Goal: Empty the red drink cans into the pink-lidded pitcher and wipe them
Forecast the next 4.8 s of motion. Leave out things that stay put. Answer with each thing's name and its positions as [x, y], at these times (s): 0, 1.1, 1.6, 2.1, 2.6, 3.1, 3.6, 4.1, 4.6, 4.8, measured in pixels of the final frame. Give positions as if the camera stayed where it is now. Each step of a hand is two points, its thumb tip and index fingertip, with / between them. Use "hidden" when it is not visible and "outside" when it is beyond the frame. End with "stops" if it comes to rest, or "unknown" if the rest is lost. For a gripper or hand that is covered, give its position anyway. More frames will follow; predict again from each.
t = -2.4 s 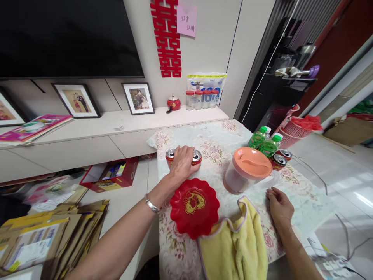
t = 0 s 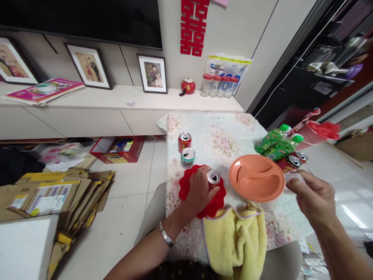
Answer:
pink-lidded clear pitcher: [256, 181] [244, 183] [243, 182] [242, 181] [241, 182] [241, 181] [241, 181] stops
right hand: [288, 180]/[287, 182] [265, 177]/[274, 185] [262, 177]/[273, 186] [259, 178]/[270, 182] [258, 178]/[270, 181] [256, 177]/[275, 183] [255, 176]/[273, 182] [254, 177]/[271, 180] [253, 176]/[271, 181] [251, 176]/[271, 180]

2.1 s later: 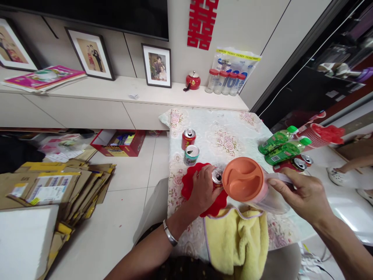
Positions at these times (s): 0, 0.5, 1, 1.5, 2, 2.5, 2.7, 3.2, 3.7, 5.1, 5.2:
right hand: [269, 181]/[278, 185] [268, 180]/[279, 184] [266, 180]/[284, 186] [265, 179]/[283, 185] [265, 180]/[280, 183] [264, 178]/[281, 184] [262, 178]/[281, 183] stops

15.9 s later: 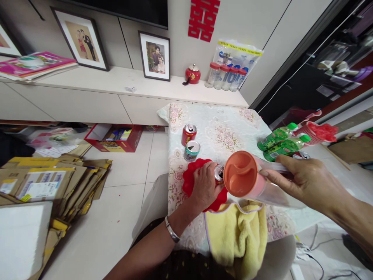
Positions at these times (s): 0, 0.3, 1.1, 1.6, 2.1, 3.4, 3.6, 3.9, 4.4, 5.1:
red drink can: [219, 175] [219, 175] [219, 175] [219, 175] [217, 176] [215, 177] [216, 178] [215, 179] [211, 183] [212, 184]
pink-lidded clear pitcher: [256, 180] [256, 180] [256, 179] [258, 181] [270, 177] [258, 158] stops
yellow cloth: [237, 236] [237, 236] [237, 236] [237, 236] [237, 236] [237, 236] [237, 236] [233, 228] [254, 234] [234, 235]
left hand: [218, 182]/[217, 165] [219, 183]/[217, 165] [219, 183]/[217, 165] [218, 182]/[217, 165] [218, 182]/[216, 165] [217, 182]/[213, 164] [218, 183]/[215, 166] [219, 185]/[214, 168] [220, 190]/[211, 170] [217, 191]/[212, 172]
right hand: [265, 172]/[286, 178] [265, 172]/[287, 179] [264, 172]/[287, 178] [264, 171]/[285, 178] [287, 166]/[299, 178] [283, 167]/[271, 166] [267, 195]/[266, 190] [241, 220]/[242, 213] [267, 219]/[271, 215] [226, 189]/[221, 192]

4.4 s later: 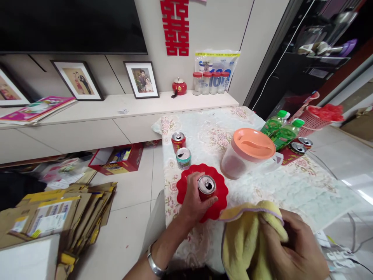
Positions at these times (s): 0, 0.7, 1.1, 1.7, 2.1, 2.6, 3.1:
red drink can: [206, 188] [207, 189] [206, 187] [205, 188] [205, 189] [202, 192] [209, 201]
yellow cloth: [251, 240] [229, 244] [241, 230] [223, 219] [223, 226] [222, 221] [229, 230]
left hand: [217, 195]/[204, 174] [214, 196]/[205, 177] [209, 190]/[203, 176] [210, 194]/[205, 176] [206, 197]/[200, 174] [211, 196]/[202, 178] [218, 209]/[207, 182]
right hand: [266, 219]/[270, 214] [218, 193]/[214, 196] [211, 201]/[204, 196] [218, 179]/[210, 177] [215, 188]/[213, 191] [215, 191]/[214, 182] [220, 186]/[207, 178]

